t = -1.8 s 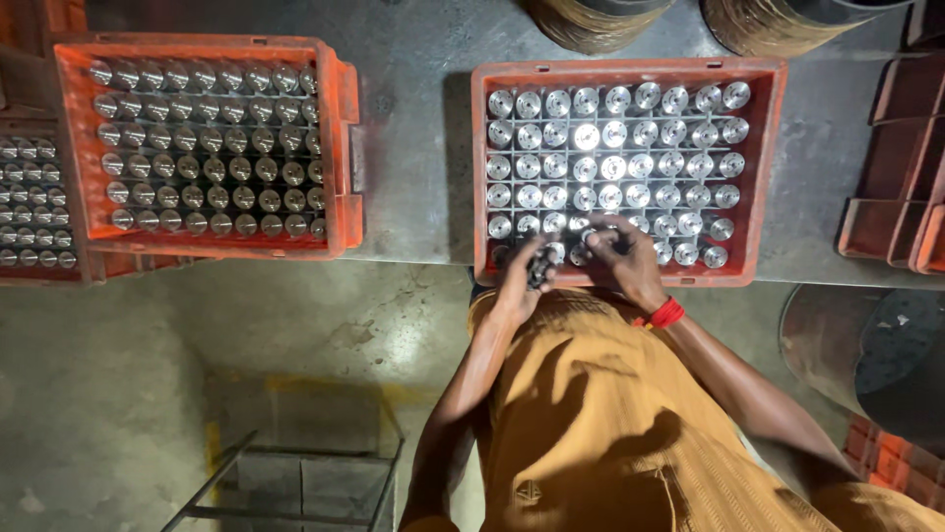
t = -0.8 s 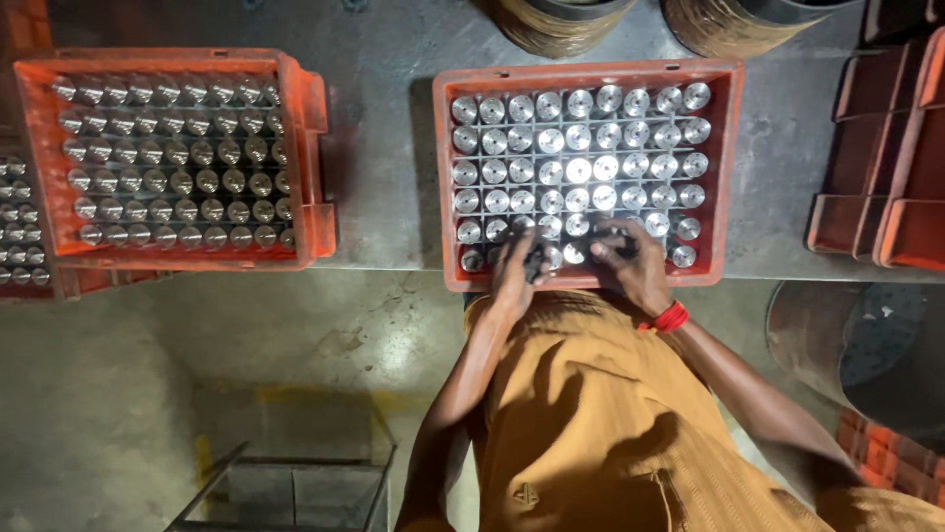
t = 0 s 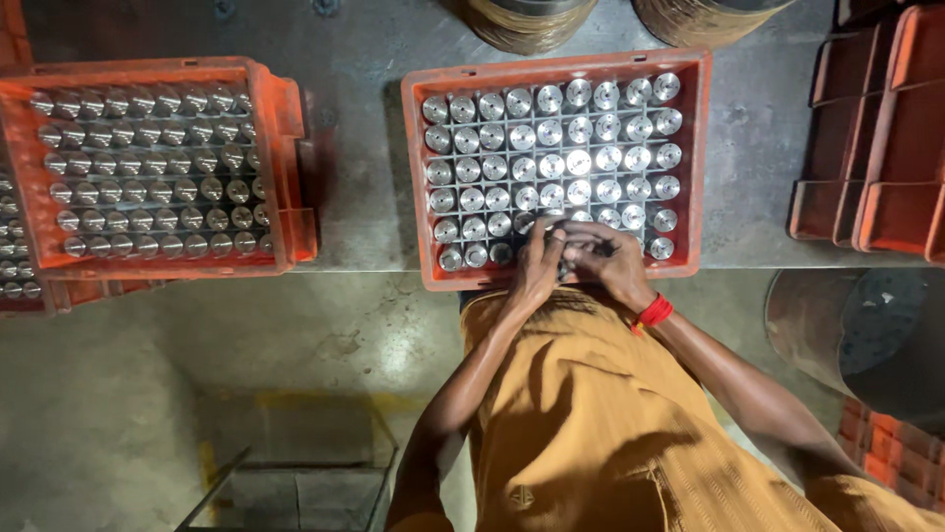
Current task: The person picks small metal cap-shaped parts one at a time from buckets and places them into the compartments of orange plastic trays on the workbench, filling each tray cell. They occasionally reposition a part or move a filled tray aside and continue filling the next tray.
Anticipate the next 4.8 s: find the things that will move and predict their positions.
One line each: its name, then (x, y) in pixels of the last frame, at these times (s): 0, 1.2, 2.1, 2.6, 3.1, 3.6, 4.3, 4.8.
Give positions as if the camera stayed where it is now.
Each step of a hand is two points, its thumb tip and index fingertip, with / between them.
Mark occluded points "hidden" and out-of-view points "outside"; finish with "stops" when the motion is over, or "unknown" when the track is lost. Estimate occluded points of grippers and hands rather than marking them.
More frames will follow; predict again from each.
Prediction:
first handful of small dark metal caps: (561, 260) (545, 261) (567, 255) (599, 257) (574, 253) (548, 257) (477, 278) (438, 270)
left hand: (559, 228)/(562, 215) (544, 233)/(558, 232) (570, 224)/(577, 219) (605, 229)/(610, 224) (578, 222)/(590, 223) (545, 222)/(559, 222) (454, 256)/(473, 253) (422, 242)/(434, 251)
right hand: (573, 250)/(572, 227) (602, 251)/(608, 244) (626, 246)/(629, 239) (648, 244)/(646, 228) (653, 239)/(659, 230) (633, 258)/(629, 237) (504, 239)/(502, 227) (455, 219)/(458, 213)

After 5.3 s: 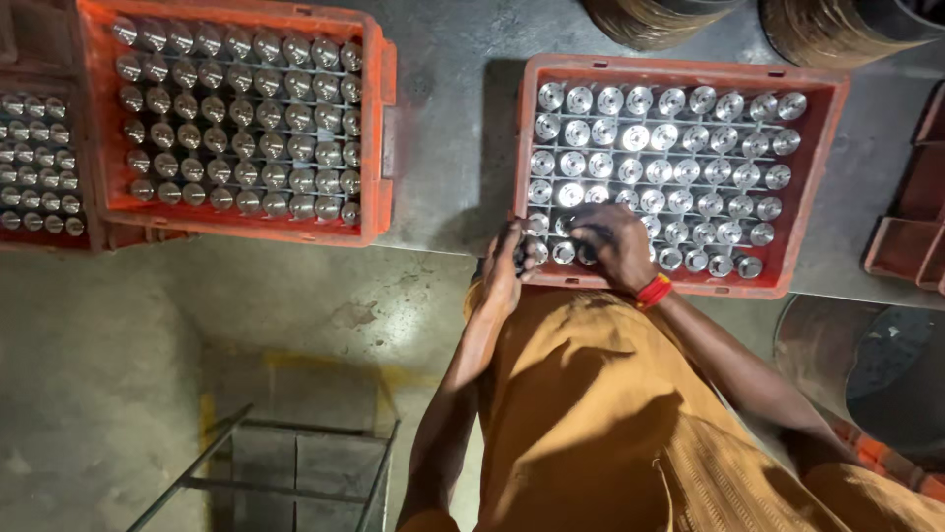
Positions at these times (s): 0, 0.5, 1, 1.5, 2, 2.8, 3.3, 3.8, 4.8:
first handful of small dark metal caps: (521, 256) (549, 255) (543, 250) (570, 249) (569, 250) (593, 251) (606, 253) (622, 246) (668, 239)
left hand: (516, 225)/(528, 227) (560, 232)/(562, 245) (548, 221)/(551, 217) (572, 217)/(582, 219) (568, 220)/(576, 222) (599, 219)/(604, 224) (621, 220)/(622, 218) (633, 227)/(638, 217) (681, 232)/(677, 217)
right hand: (573, 227)/(576, 221) (575, 237)/(564, 218) (585, 220)/(590, 215) (618, 230)/(618, 222) (610, 216)/(614, 209) (634, 220)/(641, 215) (671, 229)/(673, 219) (664, 224)/(656, 215) (689, 242)/(681, 227)

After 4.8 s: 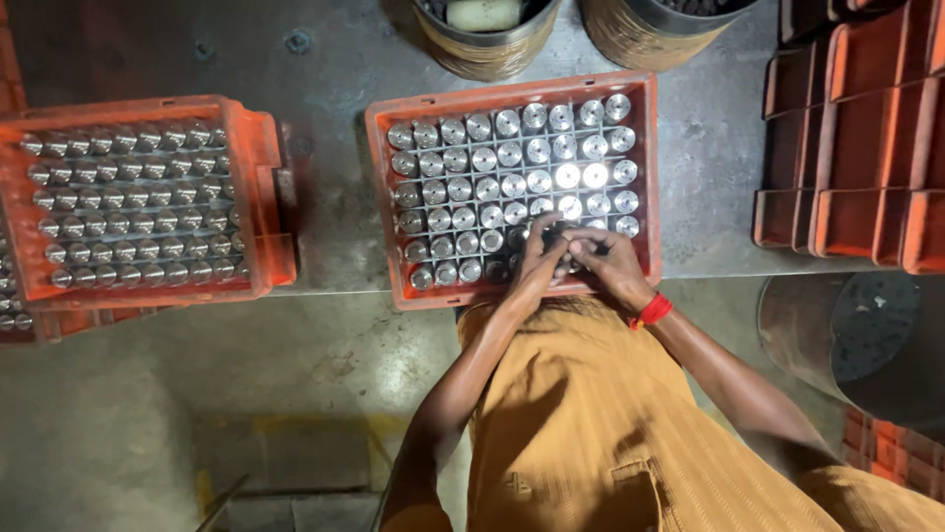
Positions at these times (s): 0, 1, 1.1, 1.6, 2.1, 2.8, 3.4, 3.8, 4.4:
first handful of small dark metal caps: (557, 245) (565, 261) (559, 255) (567, 263) hidden hidden hidden hidden hidden
second handful of small dark metal caps: hidden hidden hidden hidden hidden hidden hidden outside (476, 237)
left hand: (565, 237)/(562, 223) (575, 242)/(583, 233) (562, 239)/(571, 230) (572, 245)/(574, 237) (569, 240)/(573, 233) (506, 234)/(512, 228) (480, 245)/(488, 236) (468, 239)/(475, 232) (457, 215)/(481, 213)
right hand: (574, 245)/(566, 233) (612, 242)/(615, 225) (625, 239)/(629, 226) (622, 222)/(622, 212) (624, 214)/(625, 204) outside outside outside (469, 236)/(469, 239)

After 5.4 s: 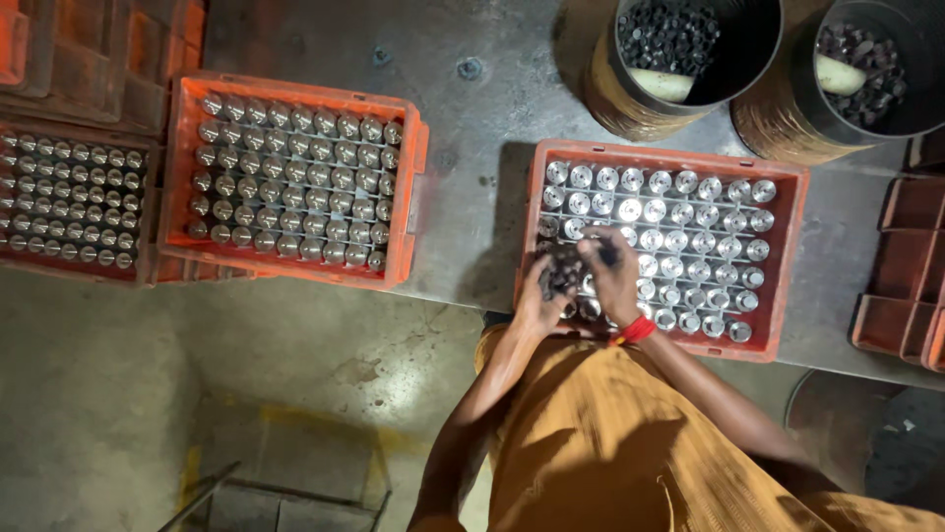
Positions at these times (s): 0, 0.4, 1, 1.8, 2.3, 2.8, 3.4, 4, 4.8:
second handful of small dark metal caps: (560, 272) (492, 286) (482, 293) (473, 296) (507, 280) (527, 272) (538, 257) (514, 266) (530, 293)
left hand: (545, 251)/(560, 251) (480, 264)/(491, 263) (469, 271)/(483, 276) (462, 276)/(472, 269) (499, 255)/(510, 252) (512, 243)/(523, 254) (531, 233)/(534, 228) (506, 243)/(515, 244) (524, 274)/(537, 274)
right hand: (581, 246)/(583, 239) (548, 254)/(550, 248) (499, 173)/(495, 160) (536, 221)/(541, 207) (553, 216)/(554, 208) (564, 213)/(563, 205) (545, 229)/(541, 215) (551, 160)/(558, 154) (579, 265)/(585, 259)

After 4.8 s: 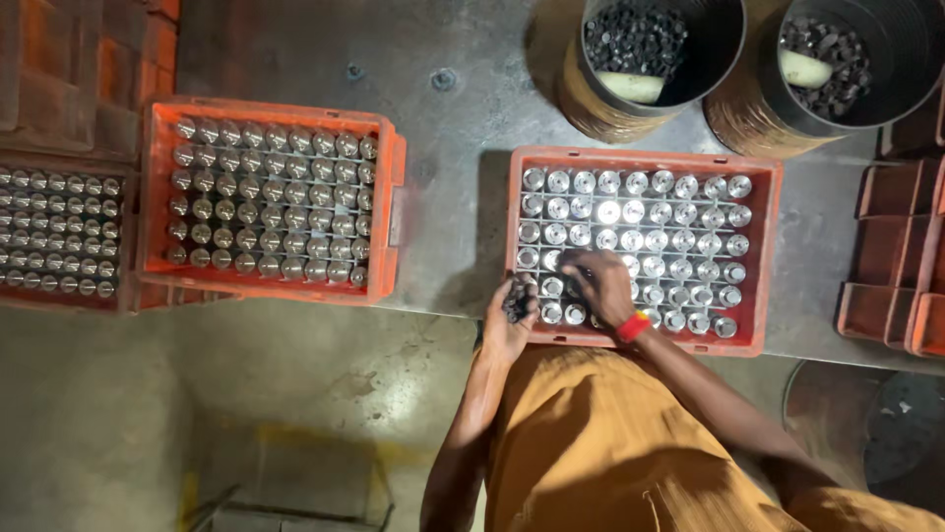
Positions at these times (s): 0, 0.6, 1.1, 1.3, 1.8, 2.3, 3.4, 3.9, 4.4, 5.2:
second handful of small dark metal caps: (517, 300) (549, 295) (541, 303) (552, 292) (550, 303) (578, 302) (597, 313) (616, 328) (611, 313) (630, 307)
left hand: (509, 281)/(522, 280) (553, 274)/(553, 267) (538, 271)/(544, 278) (559, 272)/(562, 267) (547, 275)/(555, 271) (579, 274)/(590, 273) (591, 291)/(600, 286) (611, 305)/(615, 294) (608, 293)/(614, 290) (633, 271)/(636, 278)
right hand: (564, 269)/(569, 263) (566, 286)/(560, 279) (576, 258)/(581, 254) (581, 268)/(577, 260) (598, 262)/(604, 257) (622, 280)/(620, 267) (649, 268)/(647, 265) (643, 283)/(634, 275) (657, 264)/(658, 257) (652, 306)/(649, 293)

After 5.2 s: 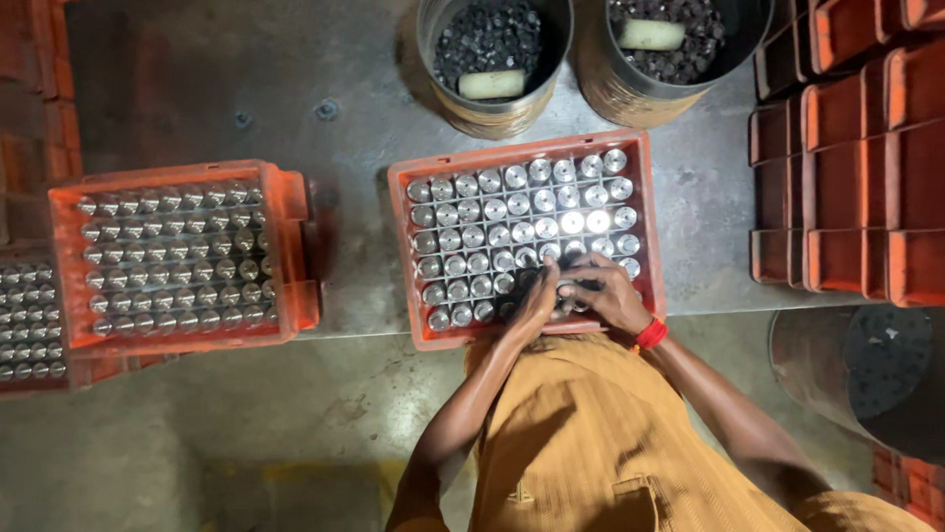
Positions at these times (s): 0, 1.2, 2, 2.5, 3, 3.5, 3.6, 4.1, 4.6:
second handful of small dark metal caps: (557, 293) (501, 292) hidden hidden hidden hidden hidden hidden hidden
third handful of small dark metal caps: hidden hidden hidden hidden hidden hidden hidden (632, 51) (630, 131)
left hand: (550, 258)/(561, 263) (483, 270)/(498, 265) (415, 265)/(457, 239) (403, 284)/(432, 255) (429, 274)/(402, 278) (422, 274)/(389, 272) (421, 275)/(390, 273) (413, 274)/(385, 274) (425, 280)/(396, 272)
right hand: (565, 290)/(562, 277) (513, 270)/(510, 260) (458, 291)/(452, 273) (481, 229)/(485, 220) (626, 36)/(628, 33) (609, 116)/(589, 72) (605, 91)/(603, 59) (611, 41)/(613, 38) (637, 82)/(628, 108)

